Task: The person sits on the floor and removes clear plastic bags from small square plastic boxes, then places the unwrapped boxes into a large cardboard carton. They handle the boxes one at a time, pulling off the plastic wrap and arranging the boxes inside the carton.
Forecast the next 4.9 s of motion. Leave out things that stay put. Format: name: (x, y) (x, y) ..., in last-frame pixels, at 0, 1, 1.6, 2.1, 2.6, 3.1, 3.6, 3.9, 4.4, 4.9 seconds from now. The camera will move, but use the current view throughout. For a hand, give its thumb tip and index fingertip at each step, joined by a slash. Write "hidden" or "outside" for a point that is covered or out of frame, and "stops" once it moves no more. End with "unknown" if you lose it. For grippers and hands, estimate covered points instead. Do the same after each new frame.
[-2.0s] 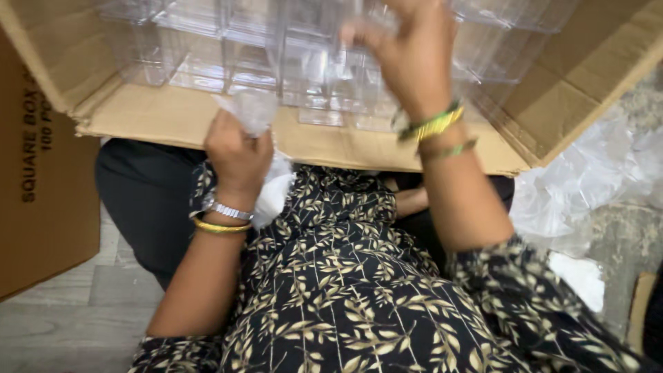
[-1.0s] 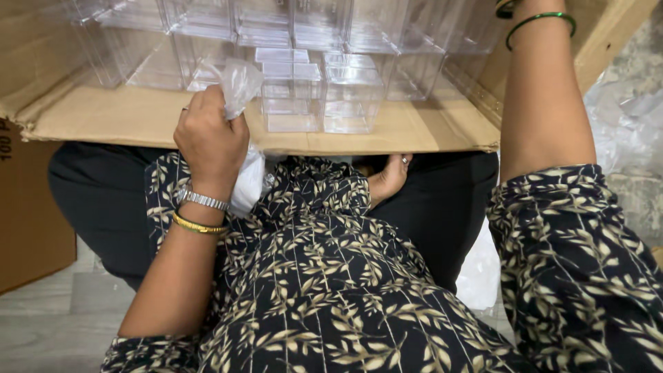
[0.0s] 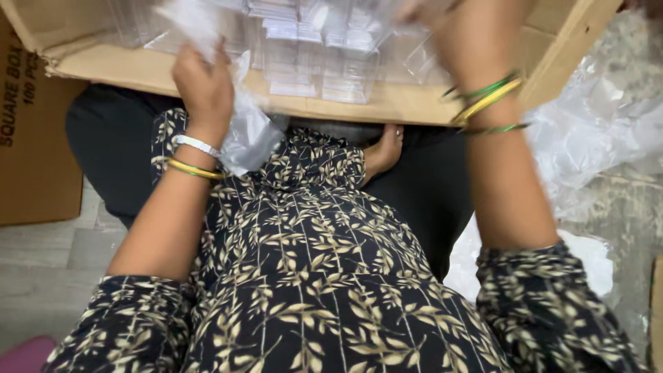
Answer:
bunch of clear plastic bags: (233, 104) (297, 133) (318, 132) (330, 100) (337, 119) (331, 139) (344, 120) (343, 133) (360, 158) (335, 131)
clear square plastic box: hidden (353, 57) (353, 57) (353, 57) (368, 105) (394, 161) (561, 158) (563, 147) (464, 109) (536, 187)
left hand: (221, 45)/(218, 44) (308, 110)/(294, 83) (304, 90)/(311, 96) (326, 83)/(319, 79) (337, 77)/(337, 73) (354, 111)/(350, 120) (347, 104)/(347, 83) (345, 97)/(353, 94) (384, 140)/(379, 113) (321, 83)/(342, 78)

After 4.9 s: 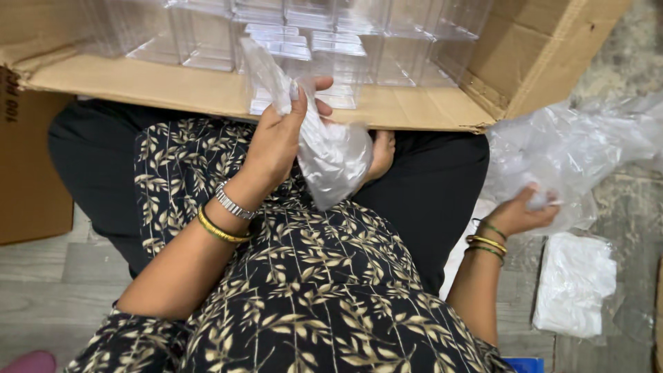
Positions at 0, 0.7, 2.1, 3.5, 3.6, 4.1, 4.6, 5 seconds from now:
bunch of clear plastic bags: (321, 140) (328, 130) (292, 158) (302, 140) (306, 150) (316, 129) (316, 137) (299, 141)
clear square plastic box: (280, 67) (280, 67) (280, 67) (359, 167) (449, 144) (532, 146) hidden hidden
left hand: (304, 93)/(327, 85) (300, 92)/(329, 68) (272, 105)/(281, 125) (320, 113)/(323, 114) (308, 103)/(312, 100) (286, 89)/(303, 60) (282, 95)/(307, 72) (285, 105)/(277, 78)
right hand: (543, 184)/(556, 189) (496, 109)/(502, 104) (367, 94)/(362, 98) (408, 142)/(382, 127) (471, 141)/(456, 126) (556, 145)/(575, 151) (354, 118)/(353, 113) (349, 129)/(343, 132)

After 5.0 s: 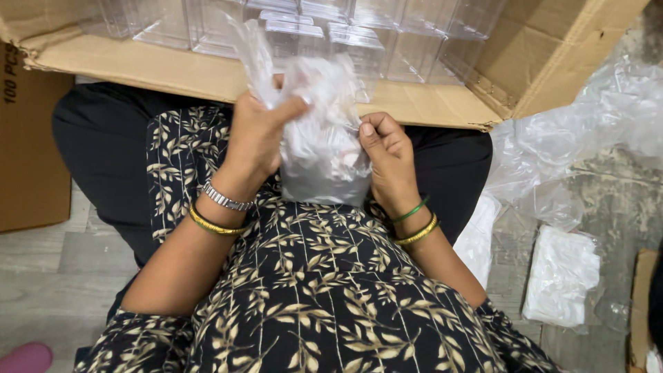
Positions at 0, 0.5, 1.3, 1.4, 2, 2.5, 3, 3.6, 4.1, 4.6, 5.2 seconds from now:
bunch of clear plastic bags: (316, 135) (318, 139) (291, 141) (294, 119) (311, 117) (328, 140) (333, 116) (325, 108) (311, 127) (308, 149) (265, 71)
clear square plastic box: (356, 57) (356, 57) (356, 57) (356, 57) (369, 101) (391, 167) (533, 168) hidden hidden hidden hidden
left hand: (306, 98)/(296, 70) (308, 113)/(294, 88) (309, 93)/(312, 89) (323, 68)/(317, 57) (339, 82)/(337, 73) (367, 118)/(366, 129) (350, 100)/(351, 79) (342, 95)/(334, 62) (309, 97)/(307, 91) (306, 116)/(306, 103) (250, 33)/(242, 17)
right hand: (367, 125)/(360, 127) (355, 91)/(357, 84) (396, 95)/(397, 90) (391, 71)/(401, 60) (409, 92)/(415, 60) (415, 138)/(392, 122) (546, 182)/(545, 176) (559, 130)/(600, 138) (354, 93)/(368, 87) (359, 89)/(351, 88) (338, 32)/(336, 20)

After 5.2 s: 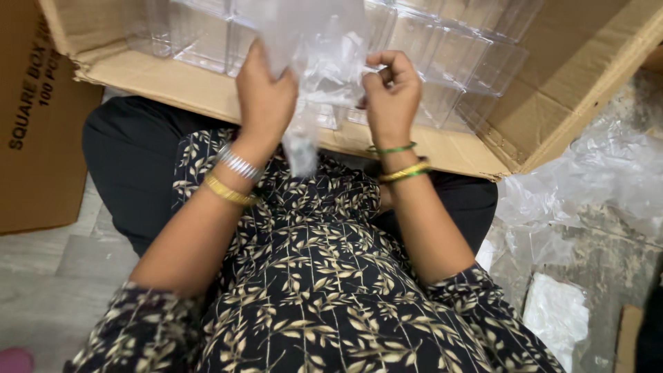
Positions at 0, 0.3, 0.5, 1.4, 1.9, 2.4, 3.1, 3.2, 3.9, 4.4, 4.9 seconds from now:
bunch of clear plastic bags: (295, 104) (291, 108) (302, 163) (359, 161) (362, 158) (327, 161) (360, 163) (363, 163) (352, 133) (349, 102) (367, 109)
clear square plastic box: (327, 87) (328, 87) (348, 112) (525, 229) hidden hidden hidden hidden hidden hidden hidden
clear square plastic box: (377, 96) (377, 96) (377, 96) (377, 96) (377, 96) (377, 96) (377, 96) (377, 96) (377, 96) (373, 105) (410, 145)
left hand: (287, 69)/(281, 54) (292, 62)/(296, 71) (313, 94)/(320, 105) (352, 114)/(370, 117) (366, 117)/(384, 103) (331, 105)/(341, 104) (358, 133)/(354, 118) (356, 132)/(351, 120) (354, 104)/(353, 117) (350, 85)/(347, 83) (391, 110)/(383, 127)
right hand: (368, 77)/(368, 67) (366, 86)/(360, 71) (389, 105)/(380, 83) (553, 234)/(554, 237) (547, 181)/(560, 186) (398, 145)/(398, 141) (413, 146)/(412, 148) (416, 147)/(416, 145) (455, 110)/(439, 108) (400, 103)/(392, 79) (430, 139)/(422, 109)

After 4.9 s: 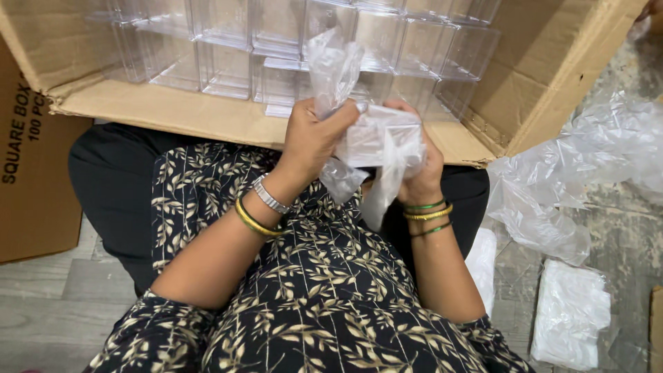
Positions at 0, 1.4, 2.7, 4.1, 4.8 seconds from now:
bunch of clear plastic bags: (331, 109) (346, 153) (294, 101) (526, 182) hidden
clear square plastic box: (286, 88) (286, 88) (295, 84) (526, 184) hidden
left hand: (355, 108)/(350, 125) (351, 142)/(337, 135) (270, 67)/(266, 74) (283, 109)/(275, 111) (141, 47)/(87, 22)
right hand: (403, 132)/(392, 102) (405, 132)/(403, 124) (329, 78)/(323, 68) (542, 195)/(536, 179) (543, 134)/(570, 117)

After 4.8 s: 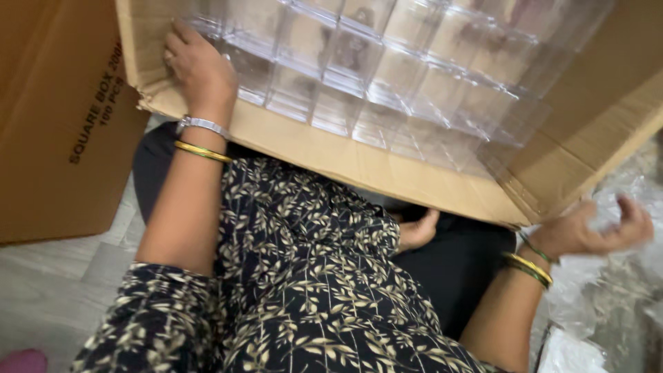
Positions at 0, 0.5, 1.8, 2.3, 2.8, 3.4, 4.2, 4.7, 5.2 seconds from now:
clear square plastic box: hidden hidden hidden hidden hidden hidden (389, 107) (373, 189) (356, 193)
clear square plastic box: hidden hidden hidden hidden hidden (206, 35) (272, 98) (270, 104) (270, 104)
left hand: (215, 55)/(175, 24) (203, 56)/(185, 37) (287, 98)/(283, 61) (217, 61)/(176, 35) (205, 61)/(190, 49) (215, 67)/(190, 56) (254, 90)/(242, 72) (349, 165)/(350, 127) (351, 175)/(358, 155)
right hand: (578, 209)/(608, 200) outside (356, 110)/(345, 72) (267, 36)/(253, 3) (228, 23)/outside (235, 25)/outside (415, 85)/(417, 73) (413, 180)/(391, 168) (376, 215)/(397, 165)

